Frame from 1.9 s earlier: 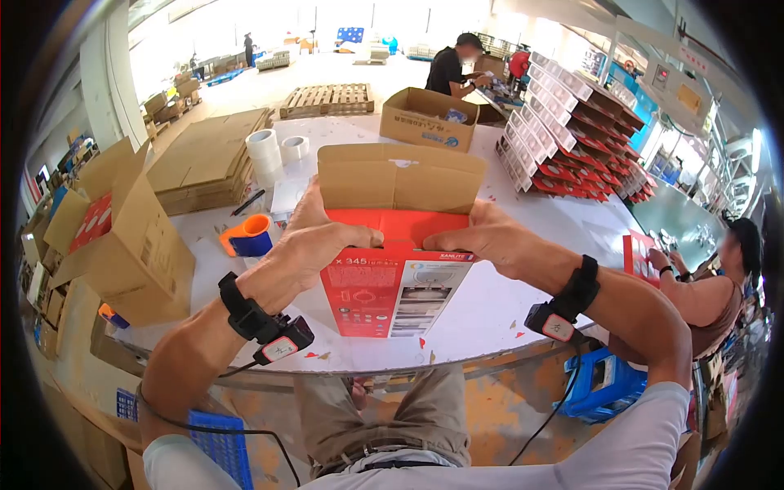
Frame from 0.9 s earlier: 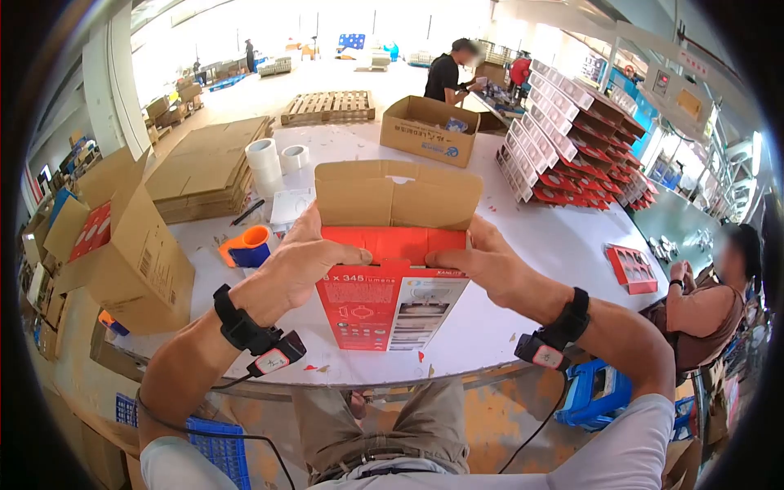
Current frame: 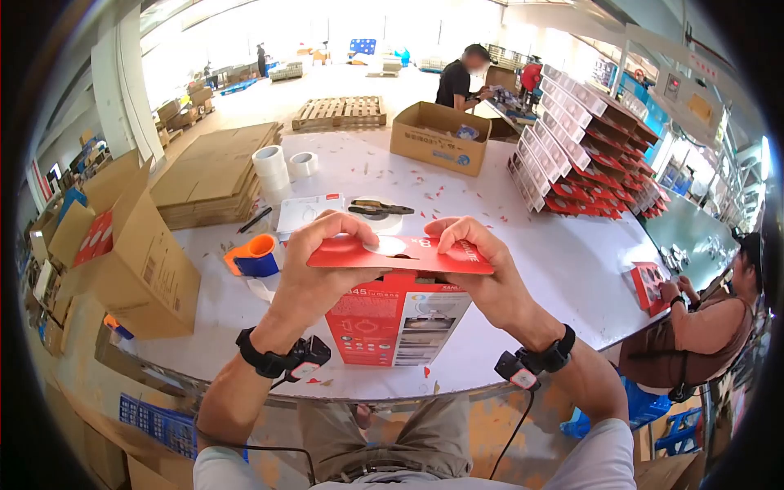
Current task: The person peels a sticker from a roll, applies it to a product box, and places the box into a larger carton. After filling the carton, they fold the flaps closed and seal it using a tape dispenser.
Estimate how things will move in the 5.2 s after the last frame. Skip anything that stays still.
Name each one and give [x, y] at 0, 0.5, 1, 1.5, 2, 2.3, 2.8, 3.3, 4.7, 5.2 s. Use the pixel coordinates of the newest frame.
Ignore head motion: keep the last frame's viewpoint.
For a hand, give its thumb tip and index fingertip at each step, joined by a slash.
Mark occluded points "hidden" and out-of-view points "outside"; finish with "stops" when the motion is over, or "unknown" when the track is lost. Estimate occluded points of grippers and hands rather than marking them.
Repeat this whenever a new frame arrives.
left hand: [377, 273]/[368, 248] [378, 304]/[370, 245] [347, 277]/[345, 237] [343, 267]/[345, 238] [341, 277]/[348, 242] [353, 278]/[339, 221] [358, 285]/[343, 245] [375, 291]/[353, 236] [378, 291]/[370, 239] [376, 296]/[371, 248]
right hand: [438, 278]/[441, 254] [440, 303]/[436, 266] [441, 286]/[440, 253] [447, 277]/[435, 250] [445, 291]/[433, 250] [445, 283]/[433, 249] [439, 303]/[431, 254] [443, 300]/[432, 249] [408, 292]/[411, 279] [414, 284]/[411, 279]

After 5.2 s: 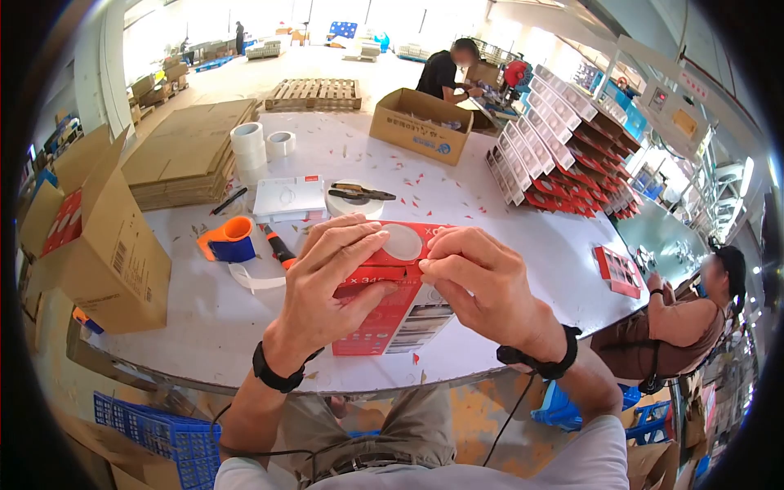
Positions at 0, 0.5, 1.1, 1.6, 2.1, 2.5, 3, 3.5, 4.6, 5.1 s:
red Xanlite product box: [394, 293] [394, 289] [351, 312] [182, 286] [181, 282] [169, 283] stops
white sticker backing strip: [257, 282] [257, 282] [257, 282] [257, 282] [313, 245] [324, 264] [344, 278] [318, 298] [337, 306] [320, 302]
left hand: [382, 287]/[386, 237] [400, 290]/[391, 247] [344, 299]/[333, 250] [132, 267]/[136, 235] [141, 258]/[136, 226] [284, 361]/[270, 320] [355, 364]/[352, 335] [343, 370]/[342, 364] [327, 374]/[329, 370] [325, 373]/[326, 366]
right hand: [429, 275]/[430, 271] [427, 295]/[426, 219] [372, 319]/[352, 220] [344, 249]/[342, 231] [268, 289]/[263, 276] [341, 290]/[338, 293] [369, 302]/[365, 305] [336, 329]/[331, 358] [335, 342]/[337, 356] [339, 367]/[335, 358]

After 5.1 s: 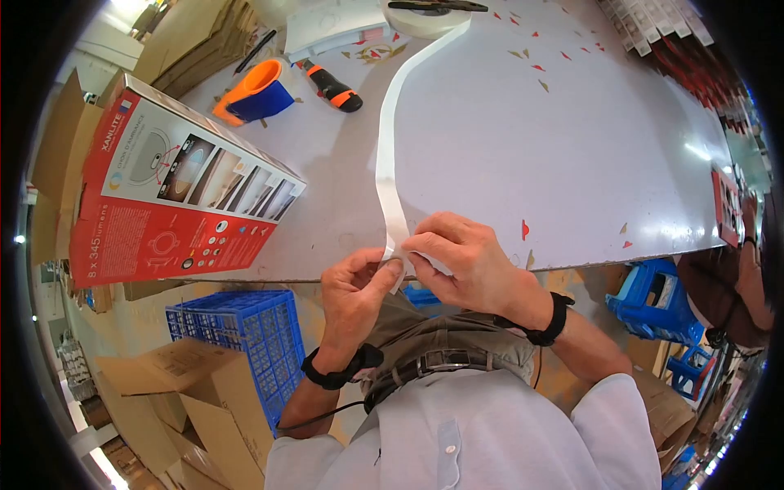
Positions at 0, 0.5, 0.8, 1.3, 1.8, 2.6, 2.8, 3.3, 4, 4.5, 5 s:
white sticker backing strip: [386, 153] [395, 155] [402, 159] [394, 165] [387, 153] [402, 133] [408, 130] [385, 126] [395, 138] [401, 140] [408, 129]
left hand: [396, 265]/[398, 251] [398, 271]/[399, 260] [399, 277]/[406, 266] [386, 271]/[394, 259] [375, 274]/[383, 264] [380, 241]/[374, 222] [383, 241]/[376, 214] [365, 227]/[342, 200] [364, 236]/[365, 221] [381, 244]/[387, 241] [357, 233]/[365, 227]
right hand: [417, 259]/[411, 247] [420, 264]/[416, 259] [423, 262]/[422, 262] [429, 226]/[429, 231] [414, 224]/[416, 226] [402, 203]/[399, 207] [406, 199]/[400, 204] [425, 228]/[422, 235] [388, 201]/[385, 206] [390, 200]/[389, 206] [396, 197]/[396, 205]

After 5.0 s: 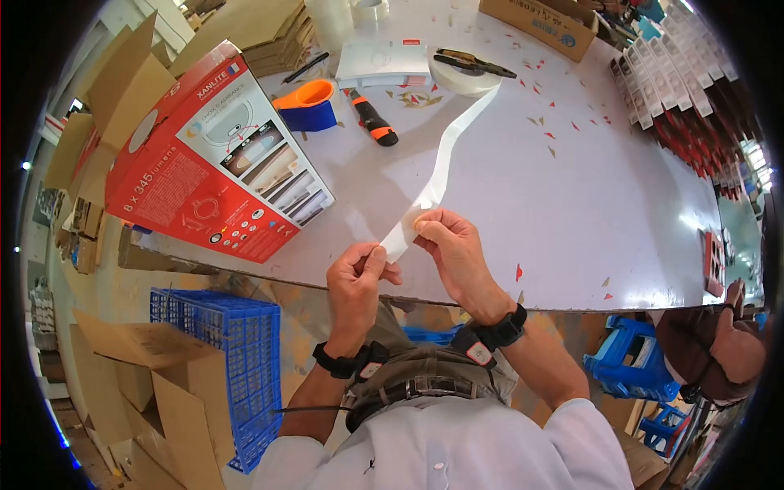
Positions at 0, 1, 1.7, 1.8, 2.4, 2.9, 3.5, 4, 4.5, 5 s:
red Xanlite product box: [217, 159] [217, 159] [217, 159] [217, 159] [217, 159] [225, 165] [249, 157] [244, 159] stops
white sticker backing strip: [441, 169] [397, 221] stops
clear round sticker: [413, 222] [419, 277] [424, 280] [416, 280] [339, 210] [246, 123] [191, 119] [184, 132] [178, 138] [181, 138]
left hand: [380, 249]/[386, 246] [362, 273]/[404, 298] [397, 284]/[401, 285] [396, 286]/[400, 287] [235, 249]/[211, 222] [156, 155]/[149, 111] [169, 148]/[166, 105] [155, 169]/[144, 117] [157, 179]/[158, 123] [157, 173]/[158, 131]
right hand: [421, 223]/[420, 230] [449, 271]/[446, 277] [448, 286]/[439, 283] [435, 289]/[424, 288] [391, 248]/[397, 249] [238, 161]/[248, 173] [200, 120]/[201, 135] [190, 117]/[194, 139] [186, 117]/[191, 141] [195, 119]/[205, 147]

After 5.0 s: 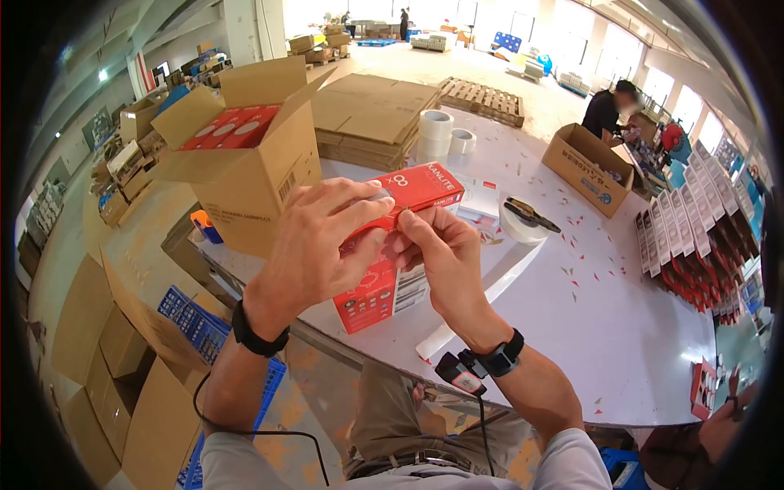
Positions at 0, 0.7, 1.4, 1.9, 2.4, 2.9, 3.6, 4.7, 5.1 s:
red Xanlite product box: [386, 247] [385, 257] [389, 272] [385, 258] [389, 264] [387, 261] [384, 256] [382, 253] [409, 191]
left hand: [367, 229]/[385, 204] [382, 228]/[378, 206] [381, 217]/[375, 204] [372, 218]/[369, 196] [390, 226]/[374, 199] [399, 218]/[391, 169] [397, 213]/[381, 168] [386, 219]/[377, 193] [393, 212]/[382, 186]
right hand: [407, 211]/[401, 232] [433, 206]/[453, 190] [393, 222]/[402, 183] [417, 207]/[406, 170] [432, 232]/[405, 169] [439, 232]/[424, 161] [490, 392]/[493, 345] [487, 354]/[502, 293] [353, 186]/[363, 116]

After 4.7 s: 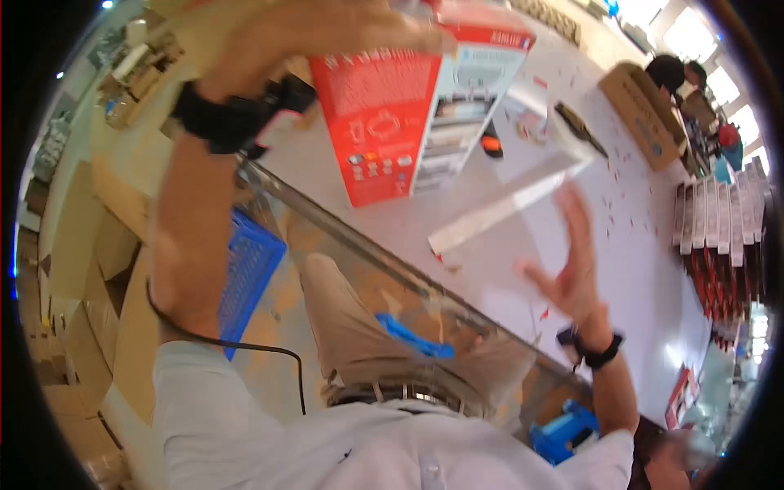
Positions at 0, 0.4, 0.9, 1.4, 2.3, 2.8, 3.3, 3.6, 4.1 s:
red Xanlite product box: [410, 104] [439, 2] [308, 66] [354, 25] [547, 32] outside hidden hidden outside
left hand: [424, 54]/[416, 27] [438, 36]/[425, 11] [355, 76]/outside [360, 104]/[357, 5] outside outside outside outside [156, 23]/outside
right hand: [517, 268]/[556, 195] outside outside outside/[543, 11] [688, 64]/[692, 67] unknown

